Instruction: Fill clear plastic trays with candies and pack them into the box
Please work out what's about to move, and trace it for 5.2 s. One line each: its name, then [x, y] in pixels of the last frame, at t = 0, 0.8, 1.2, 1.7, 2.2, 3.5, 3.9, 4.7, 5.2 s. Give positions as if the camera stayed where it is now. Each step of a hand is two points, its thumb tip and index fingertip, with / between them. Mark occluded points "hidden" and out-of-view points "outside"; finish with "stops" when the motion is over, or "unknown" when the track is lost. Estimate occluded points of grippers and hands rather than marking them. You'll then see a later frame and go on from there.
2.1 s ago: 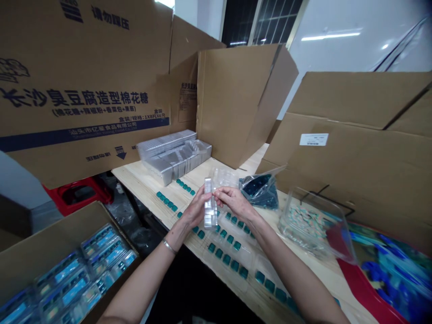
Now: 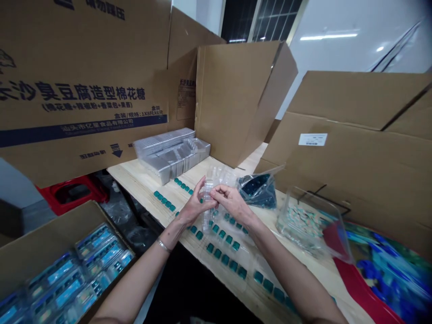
clear plastic tray: [209, 203] [216, 193] [217, 185] hidden hidden hidden hidden hidden hidden
small stack of clear plastic trays: hidden hidden hidden hidden [139, 148] [129, 158] [115, 158] [179, 216] [208, 227]
left hand: [214, 201]/[206, 178] [148, 156]/[146, 152] unknown
right hand: [209, 192]/[209, 198] [216, 208]/[211, 198] [215, 198]/[212, 190] [163, 152]/[151, 142] [158, 150]/[149, 142] [159, 150]/[148, 144] [138, 157]/[132, 148] [182, 219]/[180, 215] [215, 225]/[210, 226]

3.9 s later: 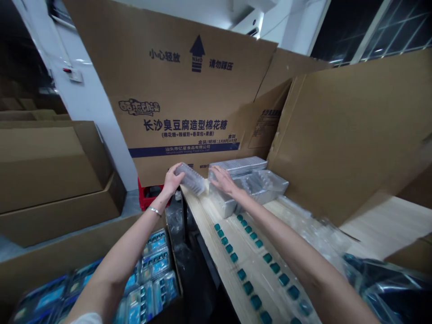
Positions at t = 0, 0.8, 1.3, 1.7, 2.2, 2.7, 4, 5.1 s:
small stack of clear plastic trays: [191, 178] outside hidden outside outside outside [300, 302] [326, 321]
clear plastic tray: hidden hidden hidden hidden [328, 303] [333, 279] [331, 291] hidden
left hand: [183, 173]/[182, 164] [274, 298]/[274, 276] outside outside/[321, 305] [316, 315]/[288, 261] [319, 307]/[290, 257] [292, 277]/[275, 242] [314, 292]/[297, 251]
right hand: [210, 182]/[207, 172] outside/[274, 313] outside outside [354, 318]/[341, 316] [358, 276]/[348, 271] [384, 271]/[381, 273] [349, 291]/[341, 294]

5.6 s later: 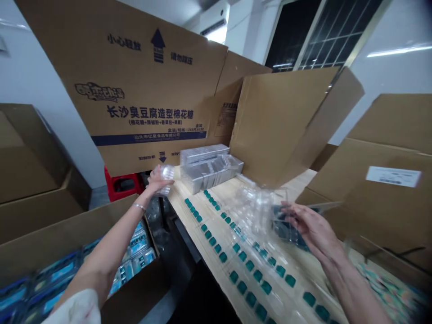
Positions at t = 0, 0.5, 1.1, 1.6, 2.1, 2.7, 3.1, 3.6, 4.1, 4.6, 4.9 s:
small stack of clear plastic trays: [165, 178] [176, 172] [187, 182] [187, 182] hidden hidden hidden hidden hidden hidden hidden
clear plastic clamshell tray: [273, 219] [263, 204] [284, 239] [343, 271] [340, 241] [335, 235] [334, 239] [331, 236] [327, 235] stops
left hand: [175, 179]/[162, 167] [183, 166]/[180, 160] [274, 236]/[273, 222] [327, 282]/[312, 258] [316, 236]/[317, 233] [305, 224]/[309, 226] [311, 234]/[313, 233] [308, 233]/[309, 232] [305, 232]/[307, 231] stops
right hand: [293, 209]/[290, 208] [286, 201]/[282, 201] [308, 245]/[306, 228] outside/[414, 323] outside/[377, 302] [394, 305]/[382, 301] [385, 309]/[382, 309] [386, 305]/[376, 299] [382, 315]/[382, 308] [388, 318]/[380, 314] [375, 296]/[374, 292]

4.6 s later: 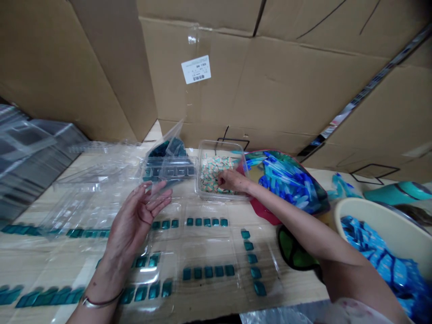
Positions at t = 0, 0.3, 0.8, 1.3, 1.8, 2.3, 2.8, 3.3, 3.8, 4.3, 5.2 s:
right hand: [224, 185]/[221, 186] [216, 181]/[215, 179] [224, 187]/[219, 186] [222, 190]/[221, 189] [217, 187]/[215, 185] [215, 184]/[215, 184] [217, 188]/[214, 186] [218, 187]/[217, 183] [219, 188]/[216, 186] [219, 187]/[217, 188] [217, 171]/[214, 167]

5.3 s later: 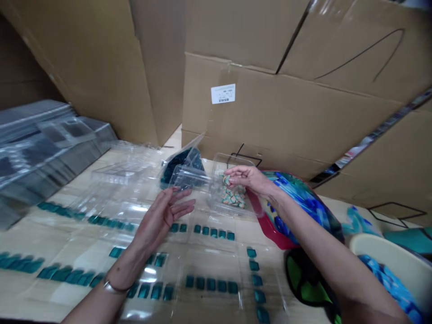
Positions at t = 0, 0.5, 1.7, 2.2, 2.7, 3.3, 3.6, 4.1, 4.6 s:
clear plastic clamshell tray: [194, 184] [199, 206] [207, 205] [173, 221] [172, 218] [172, 219] [174, 217] [175, 217] [179, 215]
striped pastel candy: [226, 180] [191, 198] [181, 212] [152, 220] [153, 216] [153, 217] [155, 216] [154, 217] [158, 217]
left hand: [174, 192]/[179, 189] [178, 199]/[189, 196] [179, 208]/[187, 207] [148, 215]/[154, 210] [151, 215]/[152, 210] [152, 211]/[155, 209] [150, 210]/[157, 207] [151, 212]/[158, 210] [155, 214]/[161, 210]
right hand: [230, 182]/[226, 177] [194, 197]/[191, 195] [229, 184]/[225, 186] [238, 207]/[236, 207] [235, 196]/[233, 199] [228, 194]/[228, 192] [228, 189]/[228, 187] [227, 200]/[226, 198] [227, 199]/[225, 198]

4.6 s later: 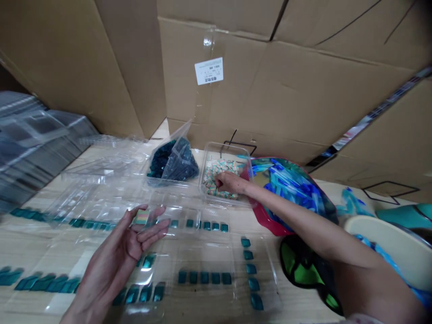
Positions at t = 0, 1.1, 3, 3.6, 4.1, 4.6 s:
clear plastic clamshell tray: [165, 212] [200, 223] [228, 236] [226, 237] [268, 255] [233, 241]
striped pastel candy: [141, 216] [183, 220] [205, 231] [204, 241] [242, 259] [210, 245]
striped pastel candy: hidden [195, 217] [211, 236] [209, 247] [248, 263] [214, 249]
blue stick packet: hidden hidden hidden [280, 174] [318, 254] [242, 222]
left hand: [137, 213]/[145, 208] [179, 216]/[187, 211] [207, 232]/[213, 226] [206, 238]/[212, 233] [238, 254]/[248, 255] [210, 245]/[221, 241]
right hand: [220, 190]/[218, 189] [199, 217]/[199, 213] [273, 179]/[263, 171] [283, 179]/[277, 174] [319, 264]/[313, 248] [393, 271]/[380, 252]

